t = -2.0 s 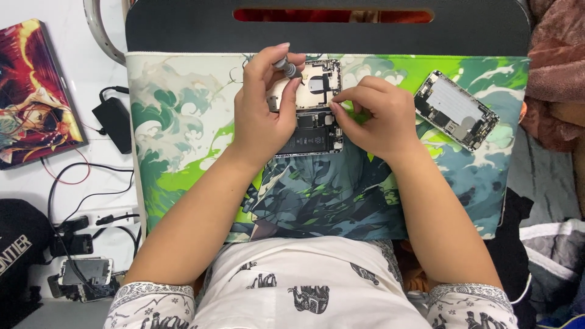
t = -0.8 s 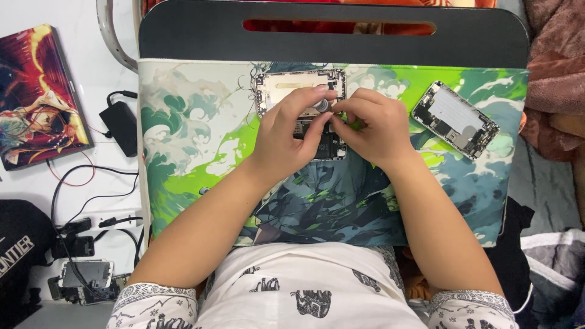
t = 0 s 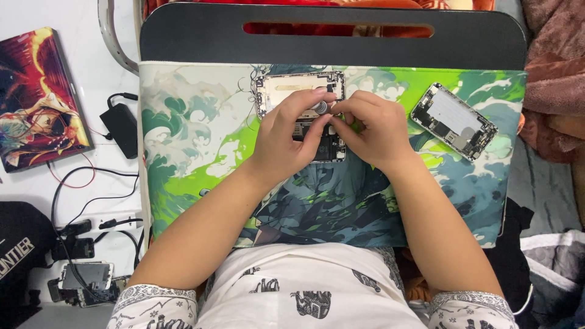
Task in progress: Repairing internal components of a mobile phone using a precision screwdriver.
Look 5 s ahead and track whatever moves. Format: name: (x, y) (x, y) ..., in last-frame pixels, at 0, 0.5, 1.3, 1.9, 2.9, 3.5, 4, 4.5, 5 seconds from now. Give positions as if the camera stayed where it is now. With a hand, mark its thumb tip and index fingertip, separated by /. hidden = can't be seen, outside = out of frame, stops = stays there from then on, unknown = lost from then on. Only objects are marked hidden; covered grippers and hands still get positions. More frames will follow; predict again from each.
silver precision screwdriver: (321, 108) (321, 108) (331, 137) (341, 147) (343, 148) (316, 117) (294, 91) (287, 81) (312, 104)
left hand: (327, 115)/(324, 90) (328, 116)/(324, 89) (341, 144)/(340, 117) (349, 155)/(357, 131) (358, 168)/(360, 171) (356, 169)/(373, 185) (304, 102)/(282, 67) (294, 92)/(278, 57) (318, 113)/(306, 81)
right hand: (336, 115)/(330, 112) (337, 116)/(331, 111) (350, 124)/(361, 124) (349, 126)/(362, 125) (347, 124)/(363, 126) (343, 129)/(363, 125) (343, 125)/(361, 127) (326, 114)/(329, 111) (328, 113)/(323, 113)

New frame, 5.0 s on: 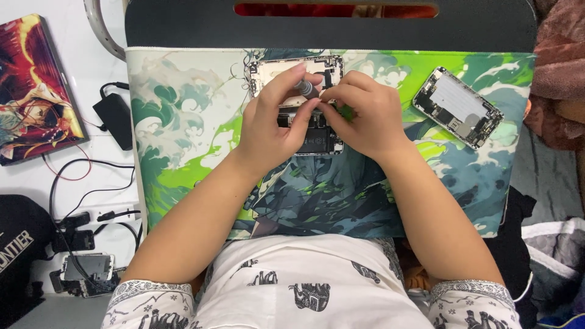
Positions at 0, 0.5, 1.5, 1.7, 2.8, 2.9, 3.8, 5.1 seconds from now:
silver precision screwdriver: (308, 90) (309, 99) (319, 107) (319, 107) hidden hidden (282, 88) (280, 86)
left hand: (315, 100)/(301, 64) (316, 109)/(314, 74) (322, 113)/(333, 85) (321, 113)/(333, 86) (326, 116)/(335, 121) (323, 120)/(339, 110) (293, 101)/(276, 62) (289, 100)/(268, 58)
right hand: (326, 100)/(320, 100) (344, 114)/(351, 115) (340, 117)/(350, 117) (340, 117)/(351, 118) (333, 120)/(354, 122) (336, 120)/(355, 121) (334, 116)/(354, 119) (342, 112)/(353, 114)

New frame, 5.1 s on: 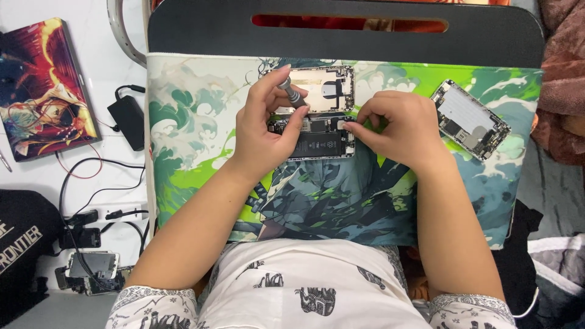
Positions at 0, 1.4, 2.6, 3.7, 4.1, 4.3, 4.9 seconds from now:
silver precision screwdriver: (293, 94) hidden (312, 85) (323, 96) (322, 98) (322, 97) (327, 104)
left hand: (302, 108)/(284, 67) (323, 123)/(328, 125) (314, 94)/(312, 66) (327, 106)/(318, 76) (327, 109)/(316, 79) (327, 108)/(316, 78) (331, 111)/(332, 86)
right hand: (351, 121)/(362, 123) (351, 120)/(362, 124) (345, 123)/(365, 128) (339, 104)/(337, 104) (338, 106)/(338, 105) stops

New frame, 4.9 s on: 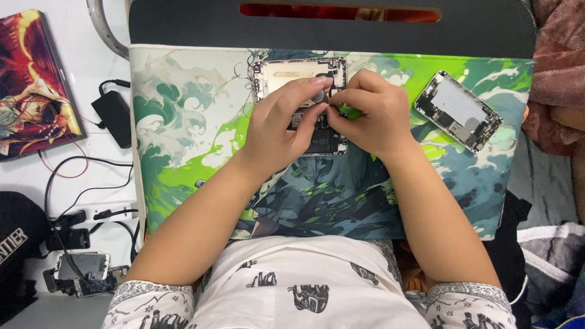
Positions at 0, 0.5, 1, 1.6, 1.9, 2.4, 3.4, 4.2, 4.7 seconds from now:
left hand: (324, 104)/(325, 78) (316, 112)/(314, 84) (318, 110)/(320, 80) (321, 111)/(324, 83) (319, 110)/(321, 80) (317, 109)/(318, 77) (318, 114)/(307, 82) (316, 111)/(315, 83) (316, 110)/(316, 80)
right hand: (332, 101)/(331, 102) (350, 119)/(363, 117) (344, 120)/(360, 119) (344, 119)/(360, 118) (344, 120)/(360, 119) (344, 119)/(360, 118) (330, 119)/(328, 116) (348, 118)/(355, 115) (346, 118)/(357, 119)

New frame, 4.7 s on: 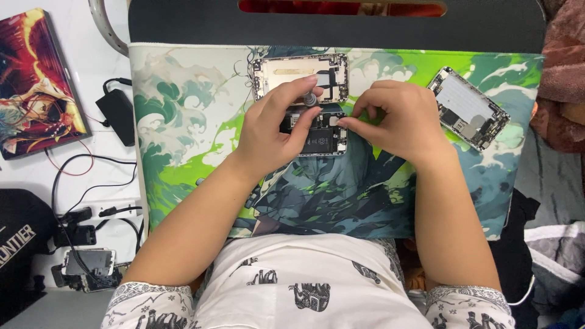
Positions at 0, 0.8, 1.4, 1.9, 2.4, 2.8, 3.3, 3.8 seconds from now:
silver precision screwdriver: (310, 100) (310, 98) (310, 101) (316, 106) (316, 105) (316, 104) (134, 176) (127, 166)
black lap desk with green printed mat: (334, 114) (334, 114) (334, 114) (334, 114) (334, 114) (334, 114) (334, 122) (331, 127)
left hand: (316, 108)/(315, 77) (315, 106)/(314, 76) (316, 108)/(318, 78) (320, 114)/(327, 89) (319, 109)/(326, 118) (320, 114)/(328, 88) (161, 170)/(140, 156) (152, 164)/(151, 181)
right hand: (347, 116)/(358, 117) (347, 114)/(356, 115) (345, 116)/(357, 116) (347, 115)/(357, 115) (340, 121)/(358, 120) (345, 124)/(357, 121) (492, 183)/(526, 153) (507, 184)/(537, 149)

